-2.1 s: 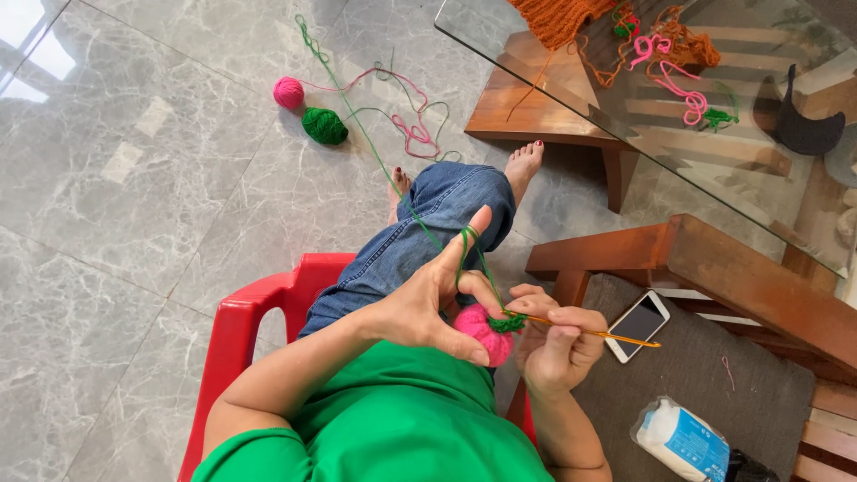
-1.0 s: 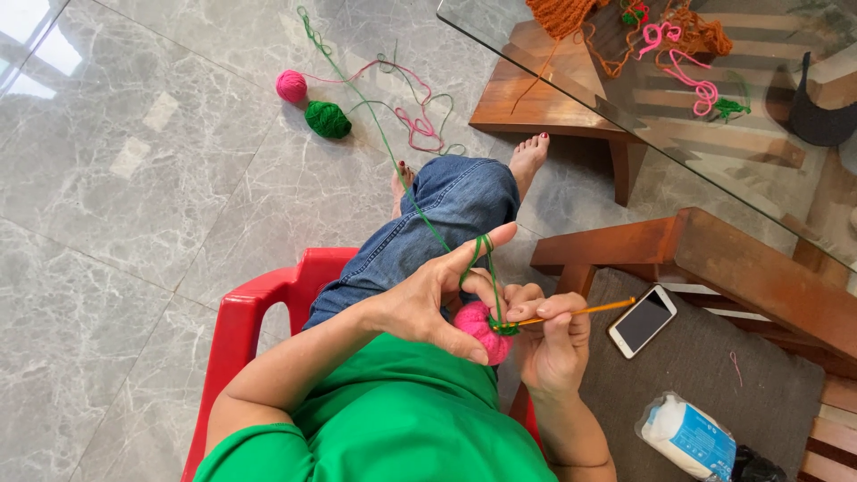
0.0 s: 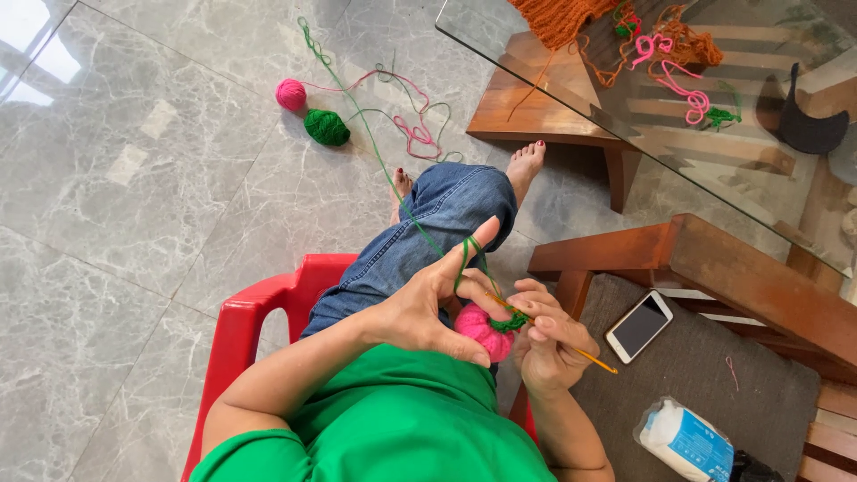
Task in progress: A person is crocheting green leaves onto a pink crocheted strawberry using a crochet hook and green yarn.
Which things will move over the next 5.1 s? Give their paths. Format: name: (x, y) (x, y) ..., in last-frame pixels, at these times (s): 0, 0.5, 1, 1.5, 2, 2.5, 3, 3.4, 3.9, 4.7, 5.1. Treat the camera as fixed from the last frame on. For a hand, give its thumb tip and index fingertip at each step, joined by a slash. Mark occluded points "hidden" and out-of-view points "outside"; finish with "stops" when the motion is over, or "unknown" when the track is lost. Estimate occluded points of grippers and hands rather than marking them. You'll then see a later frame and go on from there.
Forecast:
pink crocheted strawberry with green top: (485, 331) (480, 332) (475, 332) (490, 331) (506, 329) (510, 304) (519, 301) (517, 306) (511, 316) (497, 308) (498, 313)
orange crochet hook: (557, 337) (559, 332) (576, 349) (574, 371) (559, 343) (549, 350) (561, 336) (557, 335) (564, 339) (530, 336) (561, 326)
left hand: (490, 362)/(496, 227) (480, 365)/(492, 228) (472, 361)/(487, 225) (498, 349)/(504, 240) (512, 336)/(465, 228) (518, 293)/(492, 221) (516, 286)/(515, 239) (523, 300)/(510, 226) (519, 321)/(488, 209) (521, 306)/(492, 217) (510, 310)/(495, 215)
right hand: (538, 338)/(538, 325) (543, 336)/(547, 325) (562, 348)/(564, 342) (557, 361)/(561, 356) (546, 335)/(546, 329) (528, 330)/(527, 320) (550, 330)/(545, 315) (547, 330)/(542, 317) (552, 338)/(543, 324) (511, 311)/(510, 316) (548, 330)/(541, 314)

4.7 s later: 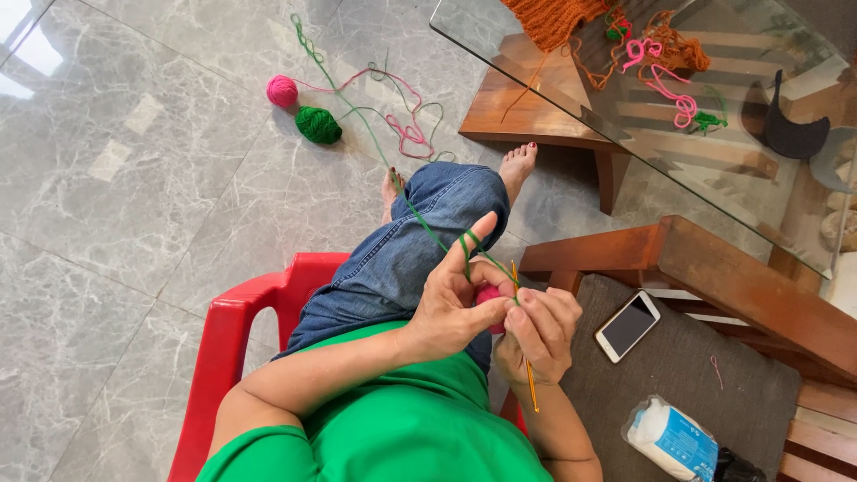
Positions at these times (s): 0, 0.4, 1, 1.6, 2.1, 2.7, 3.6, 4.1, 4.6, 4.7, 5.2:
pink crocheted strawberry with green top: (493, 308) (494, 313) (488, 321) (475, 337) (487, 316) (506, 310) (521, 324) (521, 321) (511, 322) stops
orange crochet hook: (525, 336) (556, 326) (557, 357) (578, 328) (544, 309) (556, 292) (564, 289) (577, 300) (581, 304) (580, 303) (563, 326)
green yarn strand: (467, 244) (465, 236) (471, 247) (477, 255) (466, 251) (465, 261) (479, 284) (492, 289) (465, 279) (472, 282) (461, 276)
left hand: (517, 306)/(488, 217) (506, 311)/(492, 216) (492, 310)/(498, 238) (485, 322)/(507, 255) (496, 309)/(496, 242) (506, 348)/(484, 233) (523, 360)/(519, 269) (519, 344)/(526, 270) (503, 344)/(504, 261) (504, 344)/(511, 273) (497, 347)/(492, 252)
right hand: (506, 312)/(506, 316) (543, 330)/(536, 314) (543, 356)/(534, 338) (568, 332)/(551, 322) (545, 313)/(525, 305) (564, 291)/(544, 287) (575, 287)/(556, 287) (587, 299)/(566, 297) (592, 304)/(573, 300) (591, 303)/(569, 300) (556, 327)/(540, 314)

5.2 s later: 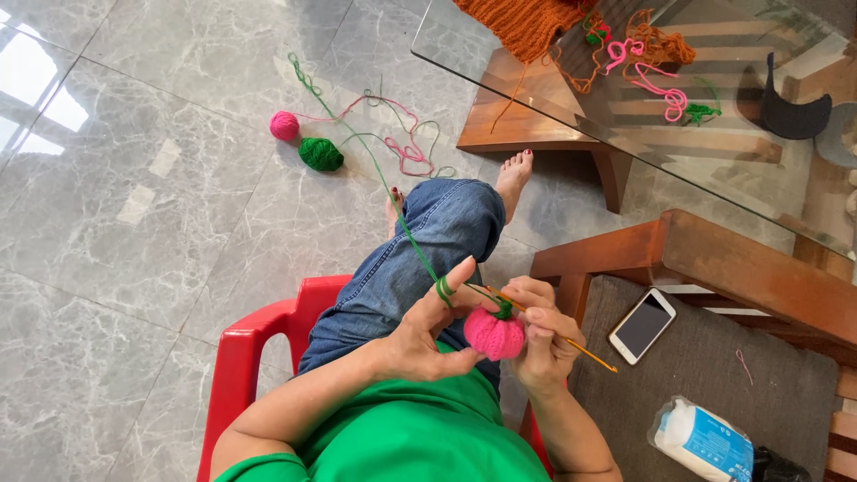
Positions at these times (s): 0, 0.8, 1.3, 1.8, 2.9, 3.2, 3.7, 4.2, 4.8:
pink crocheted strawberry with green top: (495, 331) (496, 328) (493, 326) (502, 332) (468, 349) (457, 345) stops
orange crochet hook: (552, 329) (554, 335) (535, 353) (558, 330) (555, 324) (556, 333) (549, 365) (519, 367) (556, 357)
green yarn strand: (445, 288) (454, 305) (452, 316) (460, 314) (449, 317) (444, 319) stops
left hand: (487, 355)/(471, 262) (491, 355)/(482, 280) (492, 346)/(481, 289) (500, 356)/(490, 292) (462, 360)/(480, 317) (450, 353)/(473, 319) (451, 351)/(472, 319) (469, 357)/(471, 304) (460, 356)/(470, 316)
right hand: (544, 331)/(528, 319) (543, 334)/(528, 326) (519, 350)/(512, 343) (560, 333)/(550, 320) (554, 337)/(531, 332) (543, 342)/(521, 334) (519, 366)/(505, 353) (496, 362)/(488, 346) (538, 362)/(518, 347)

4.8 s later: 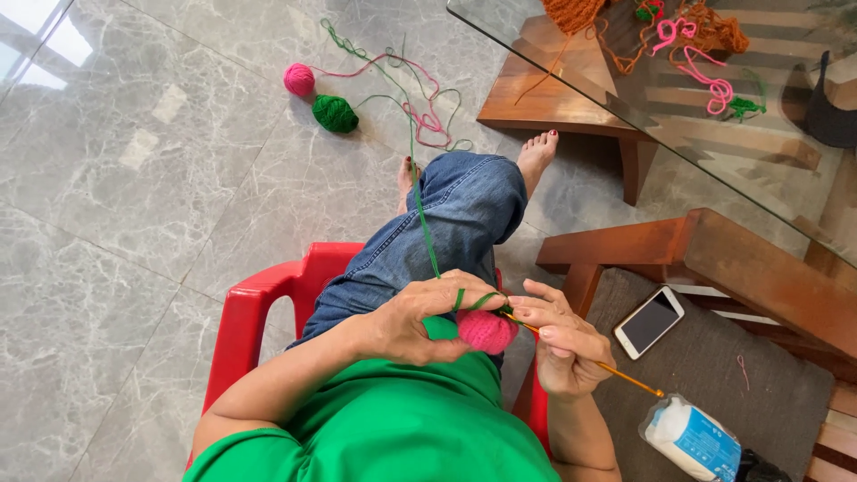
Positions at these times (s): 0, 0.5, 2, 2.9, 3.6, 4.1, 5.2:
pink crocheted strawberry with green top: (487, 329) (489, 327) (487, 319) (485, 310) (493, 315) (488, 315) (478, 339)
orange crochet hook: (581, 353) (580, 360) (579, 340) (551, 356) (543, 354) (534, 342) (549, 338)
green yarn strand: (467, 299) (471, 298) (452, 283) (455, 286) (449, 292) (451, 296) (442, 264)
left hand: (482, 343)/(499, 304) (484, 343)/(502, 304) (482, 336)/(493, 287) (488, 331)/(493, 293) (496, 336)/(489, 295) (490, 331)/(488, 306) (473, 374)/(464, 227)
right hand: (561, 357)/(540, 339) (552, 358)/(536, 340) (562, 339)/(544, 323) (521, 337)/(512, 324) (528, 348)/(520, 331) (520, 329)/(513, 325) (534, 350)/(524, 335)

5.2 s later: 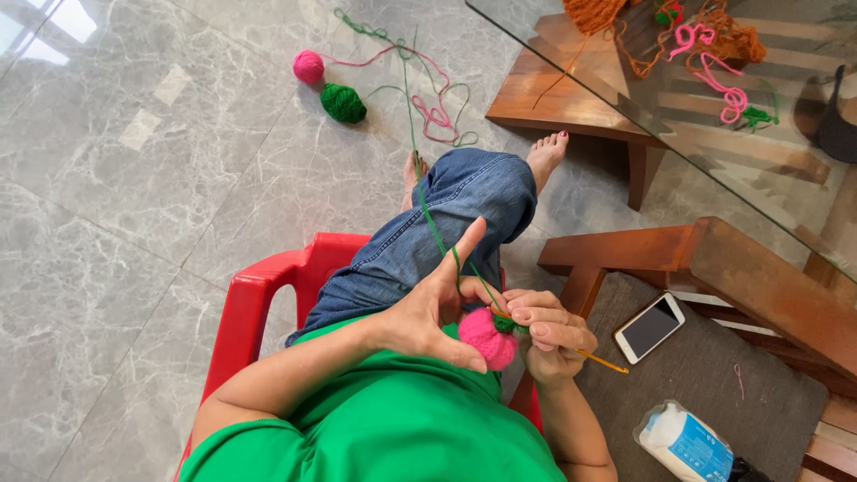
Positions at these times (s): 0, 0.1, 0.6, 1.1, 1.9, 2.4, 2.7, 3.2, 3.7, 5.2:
pink crocheted strawberry with green top: (489, 337) (485, 341) (474, 335) (480, 328) (491, 321) (489, 336) (481, 326) (477, 324) (474, 327) (499, 331)
orange crochet hook: (560, 340) (561, 343) (584, 347) (570, 307) (546, 343) (536, 339) (559, 334) (581, 349) (588, 339) (554, 335)
left hand: (483, 372)/(478, 224) (480, 377)/(481, 225) (468, 371)/(492, 242) (478, 365)/(497, 257) (506, 358)/(502, 251) (488, 367)/(487, 233) (480, 362)/(481, 227) (483, 364)/(499, 245) (479, 361)/(500, 251) (502, 370)/(504, 243)
right hand: (544, 351)/(534, 336) (541, 352)/(530, 336) (568, 354)/(546, 335) (572, 311)/(549, 313) (515, 330)/(519, 323) (524, 343)/(518, 340) (542, 332)/(542, 325) (564, 346)/(556, 331) (581, 341)/(564, 331) (538, 339)/(531, 326)

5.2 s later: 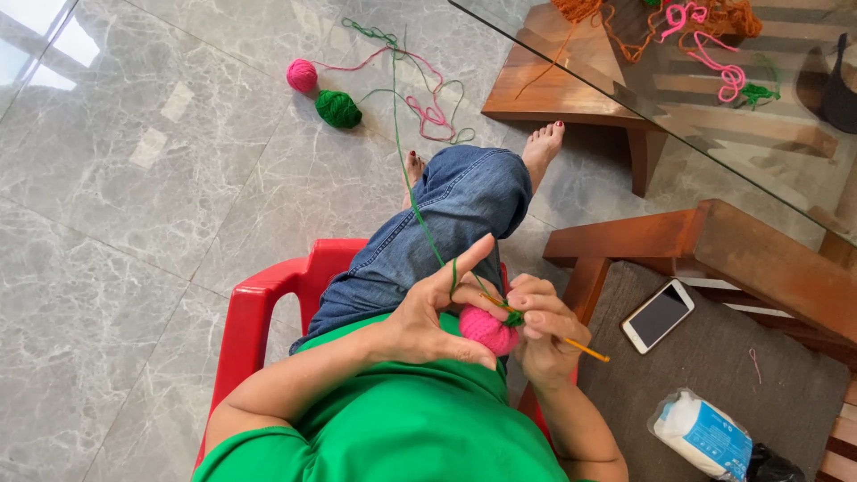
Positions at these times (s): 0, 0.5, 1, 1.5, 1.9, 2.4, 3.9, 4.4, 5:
pink crocheted strawberry with green top: (490, 328) (479, 324) (475, 330) (471, 329) (461, 343) (460, 339) (575, 321) (581, 311) (560, 307)
orange crochet hook: (548, 329) (564, 324) (584, 331) (583, 350) (582, 336) (579, 329) (608, 292) (611, 279) (590, 275)
green yarn strand: (454, 272) (444, 269) (449, 270) (449, 267) (457, 274) (455, 272) (419, 276) (431, 252) (486, 279)
left hand: (495, 367)/(491, 240) (487, 361)/(482, 236) (479, 368)/(488, 245) (471, 367)/(491, 250) (459, 371)/(502, 279) (458, 364)/(499, 277) (436, 329)/(411, 333) (463, 295)/(426, 292) (490, 349)/(520, 286)
right hand: (532, 334)/(525, 322) (553, 327)/(542, 315) (574, 336)/(560, 325) (565, 347)/(558, 334) (576, 343)/(559, 332) (574, 335)/(558, 328) (624, 287)/(595, 297) (630, 274)/(605, 286) (608, 270)/(580, 282)

